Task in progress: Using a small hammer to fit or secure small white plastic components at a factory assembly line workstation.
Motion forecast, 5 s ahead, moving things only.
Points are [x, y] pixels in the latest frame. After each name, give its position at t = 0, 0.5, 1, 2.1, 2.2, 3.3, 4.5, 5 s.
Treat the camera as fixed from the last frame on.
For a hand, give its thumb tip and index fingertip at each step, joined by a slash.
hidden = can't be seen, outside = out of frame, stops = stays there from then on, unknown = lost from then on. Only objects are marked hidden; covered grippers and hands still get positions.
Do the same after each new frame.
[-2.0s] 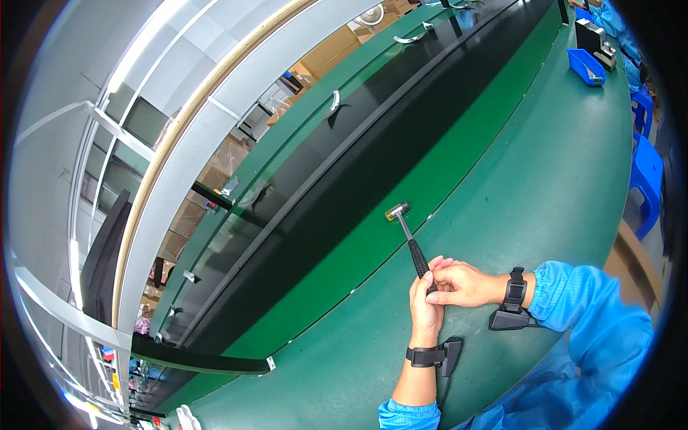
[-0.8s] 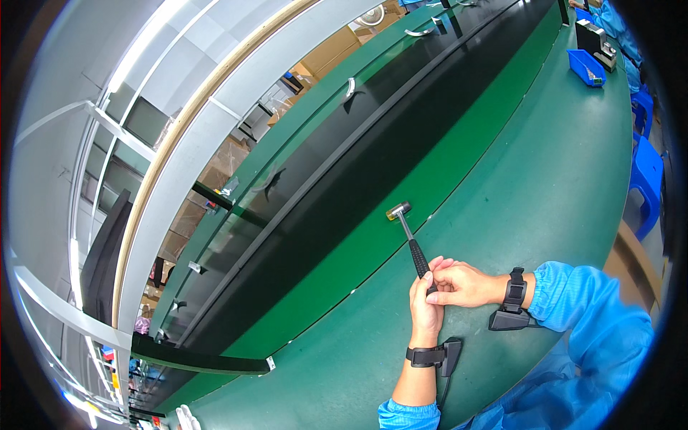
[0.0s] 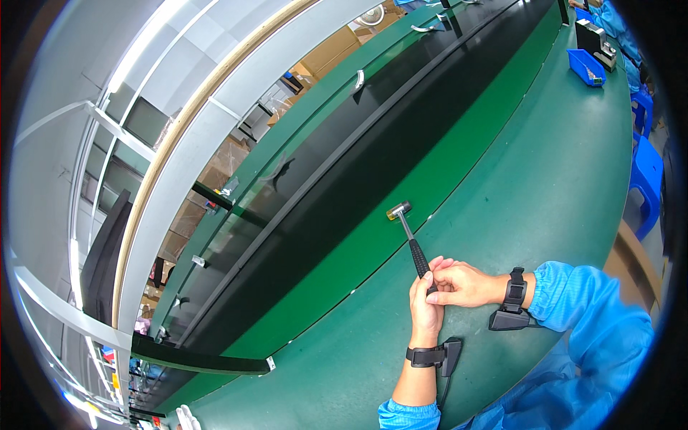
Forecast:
small hammer with black grip: hidden hidden hidden [395, 256] [396, 256] [411, 240] hidden [432, 232]

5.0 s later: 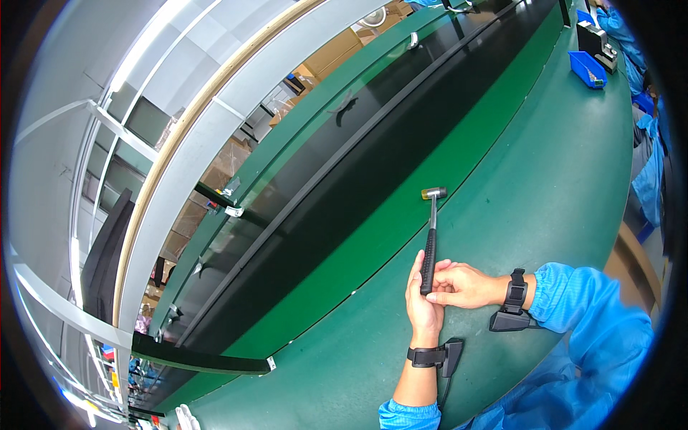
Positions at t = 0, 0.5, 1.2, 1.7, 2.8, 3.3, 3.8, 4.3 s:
left hand: [415, 272]/[427, 253] [418, 274]/[416, 260] stops
right hand: [431, 299]/[437, 296] [422, 303]/[419, 295] [420, 297]/[423, 293] stops

